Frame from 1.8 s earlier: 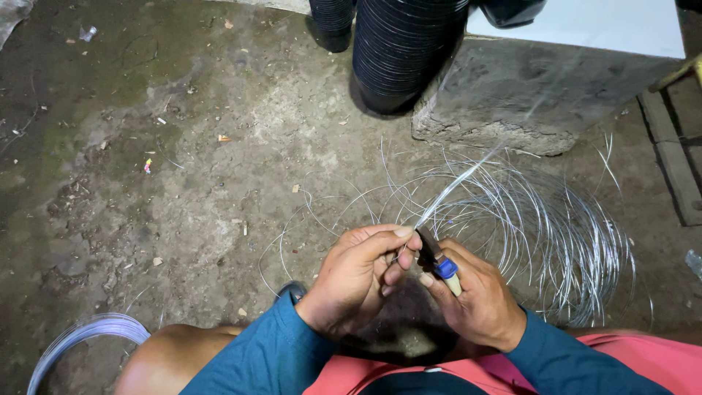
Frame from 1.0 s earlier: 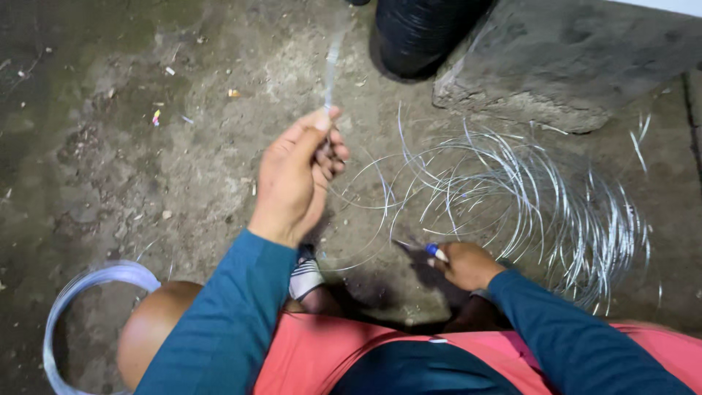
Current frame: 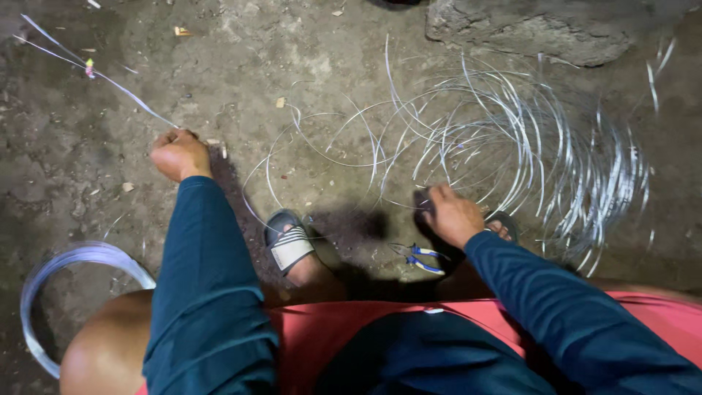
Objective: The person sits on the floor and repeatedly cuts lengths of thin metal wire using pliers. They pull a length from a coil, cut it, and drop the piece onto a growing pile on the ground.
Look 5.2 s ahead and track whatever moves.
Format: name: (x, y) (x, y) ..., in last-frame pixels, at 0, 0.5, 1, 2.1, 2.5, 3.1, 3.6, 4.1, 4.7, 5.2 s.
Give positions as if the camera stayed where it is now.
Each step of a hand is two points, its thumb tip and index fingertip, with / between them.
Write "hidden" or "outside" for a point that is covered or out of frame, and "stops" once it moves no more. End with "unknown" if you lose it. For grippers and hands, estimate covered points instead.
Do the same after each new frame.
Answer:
twisted straight wire piece: (110, 81) (147, 150) stops
thin silver wire length: hidden hidden (427, 140) (393, 296) (475, 153) (464, 157) (392, 174) (410, 193) (459, 187) (459, 176)
left hand: (182, 127)/(188, 132) (271, 140)/(268, 150) (387, 101)/(394, 84) (419, 134)/(430, 119) (464, 172)/(466, 155) (451, 164)/(456, 153) (389, 106)/(408, 96) (363, 96)/(387, 87) (276, 94)/(315, 102) (280, 99)/(312, 95)
right hand: (425, 215)/(432, 196) (465, 193)/(463, 193) (487, 179)/(489, 169) (417, 204)/(410, 195) (499, 152)/(527, 108) (474, 167)/(494, 123) (399, 221)/(406, 194) (456, 206)/(456, 197) (569, 211)/(583, 200) (559, 202)/(565, 191)

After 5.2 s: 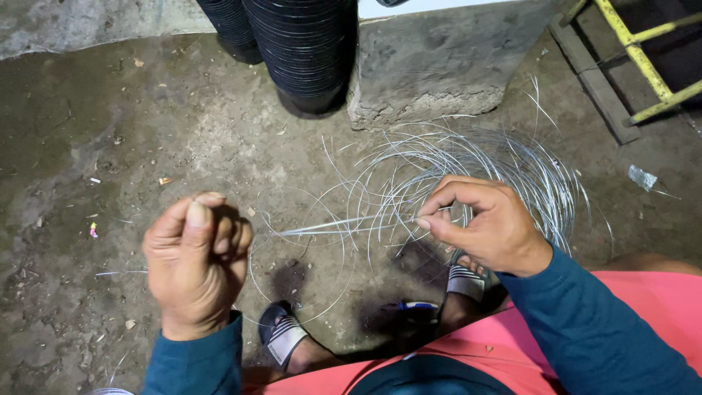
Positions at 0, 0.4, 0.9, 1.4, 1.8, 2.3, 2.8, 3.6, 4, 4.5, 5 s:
thin silver wire length: (335, 226) (377, 201) (330, 215) (377, 234) (380, 234) (381, 236) (376, 242) (380, 252) (384, 265) (383, 253) (382, 269)
left hand: (196, 213)/(216, 205) (237, 205)/(208, 178) (372, 239)/(364, 225) (372, 235)/(375, 227) (370, 234)/(372, 228) (372, 236)/(374, 232) (369, 245)/(368, 246) (376, 254)/(371, 252) (381, 265)/(385, 274) (378, 259)/(375, 256) (377, 271)/(382, 274)
right hand: (426, 223)/(427, 215) (418, 203)/(417, 204) (388, 226)/(389, 226) (384, 237)/(382, 238) (393, 235)/(381, 236) (390, 235)/(386, 241) (386, 244)/(386, 241) (398, 249)/(388, 255) (397, 280)/(391, 264) (399, 253)/(392, 258) (392, 280)/(390, 270)

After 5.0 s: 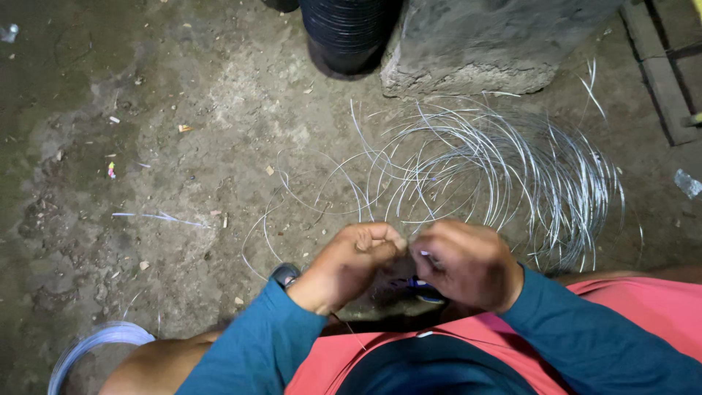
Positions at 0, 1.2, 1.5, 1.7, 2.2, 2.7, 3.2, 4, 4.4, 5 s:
thin silver wire length: (409, 248) (392, 201) (160, 144) (135, 130) (82, 101) (86, 86) (165, 116) (339, 146) (394, 171) (402, 182)
curved silver wire length: (242, 246) (242, 246) (242, 246) (242, 246) (243, 232) (244, 218) (244, 204) (350, 234) (278, 200) (265, 193)
left hand: (403, 249)/(407, 253) (335, 231)/(347, 210) (144, 183)/(158, 173) (90, 169)/(106, 157) (79, 130)/(91, 129) (85, 121)/(93, 114) (156, 142)/(175, 143) (326, 168)/(347, 175) (370, 196)/(381, 211) (380, 203)/(383, 188)
right hand: (420, 260)/(419, 250) (428, 194)/(424, 198) (344, 197)/(335, 199) (305, 247)/(295, 235) (252, 234)/(254, 221) (236, 241)/(231, 235) (275, 221)/(275, 186) (351, 226)/(356, 207) (417, 183)/(405, 154) (431, 169)/(422, 169)

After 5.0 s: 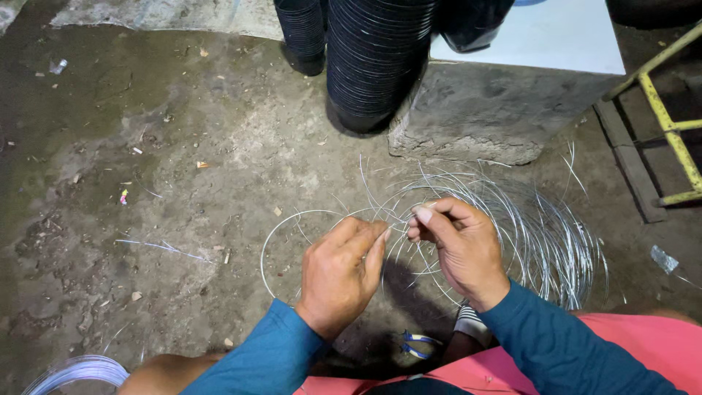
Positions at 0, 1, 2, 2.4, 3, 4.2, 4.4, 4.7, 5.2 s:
thin silver wire length: (401, 223) (402, 230) (397, 238) (396, 254) (390, 249) (394, 255) stops
curved silver wire length: (280, 225) (285, 223) (292, 227) (298, 222) (317, 222) (322, 221) (323, 220) (322, 214) (338, 223)
left hand: (384, 238)/(387, 226) (384, 246)/(388, 234) (388, 244)/(394, 243) (394, 261)/(392, 258) (381, 246)/(382, 239) (387, 257)/(387, 248) (386, 252)/(387, 244) (386, 258)/(388, 249) (388, 260)/(389, 252)
right hand: (427, 214)/(419, 214) (424, 223)/(417, 225) (412, 244)/(413, 235) (412, 268)/(413, 256) (406, 259)/(402, 251) (409, 266)/(401, 270) (409, 261)/(402, 267) (407, 259)/(409, 251) (406, 255)/(401, 262)

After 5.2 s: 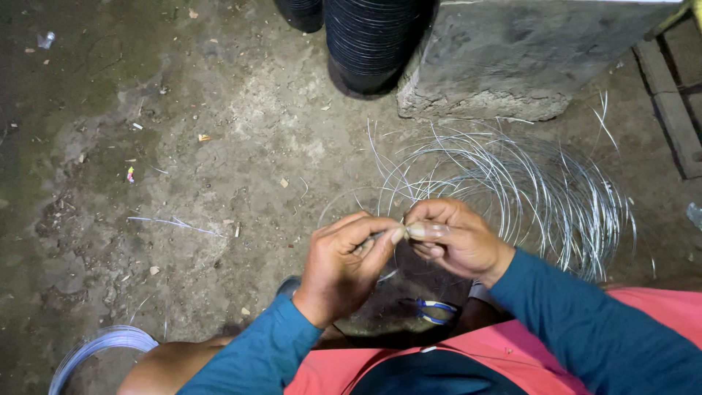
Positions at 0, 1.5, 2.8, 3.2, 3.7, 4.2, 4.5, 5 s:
thin silver wire length: (404, 230) (404, 228) (407, 236) (414, 243) (417, 245) (413, 239) (395, 184) (346, 195)
curved silver wire length: (340, 197) (332, 193) (331, 196) (329, 192) (329, 181) (327, 180) (335, 175) (339, 133)
left hand: (395, 235)/(396, 227) (392, 237)/(395, 227) (400, 242)/(398, 238) (407, 254)/(403, 249) (389, 267)/(401, 250) (404, 247)/(404, 241) (390, 225)/(387, 212) (333, 179)/(348, 175)
right hand: (416, 229)/(410, 235) (418, 239)/(414, 218) (414, 247)/(418, 232) (419, 242)/(424, 248) (435, 232)/(429, 250) (422, 239)/(425, 238) (432, 201)/(433, 201) (400, 258)/(403, 260)

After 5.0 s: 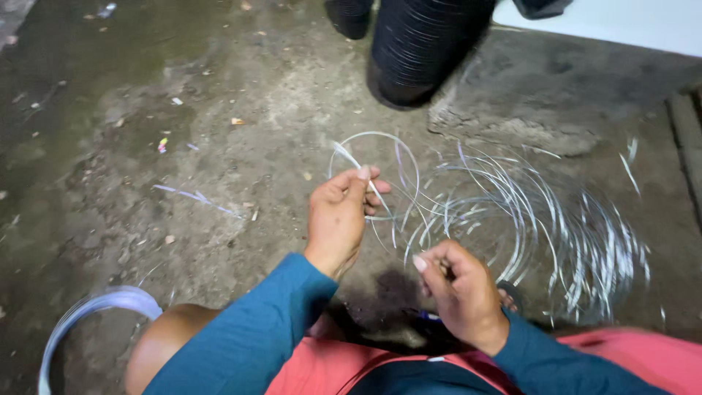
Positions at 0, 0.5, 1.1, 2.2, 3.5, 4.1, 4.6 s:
blue and white handled pliers: (426, 317) (426, 317) (426, 317) (404, 252) (406, 220) (413, 219) (388, 231)
thin silver wire length: (375, 195) (354, 210) (336, 189) (364, 182) (383, 220) (348, 148) (353, 173)
curved silver wire length: (378, 135) (336, 179) (386, 139) hidden (370, 193) (375, 185) (373, 187)
left hand: (365, 178)/(380, 177) (313, 141)/(326, 139) (343, 144)/(356, 152) (357, 196)/(345, 217) (377, 230)/(377, 237) (349, 160)/(353, 171) (346, 144)/(359, 146)
right hand: (419, 265)/(421, 267) (410, 309)/(412, 313) (442, 270)/(451, 253) (414, 279)/(420, 268) (408, 248)/(414, 245) (415, 242)/(407, 236) (381, 266)/(379, 240)

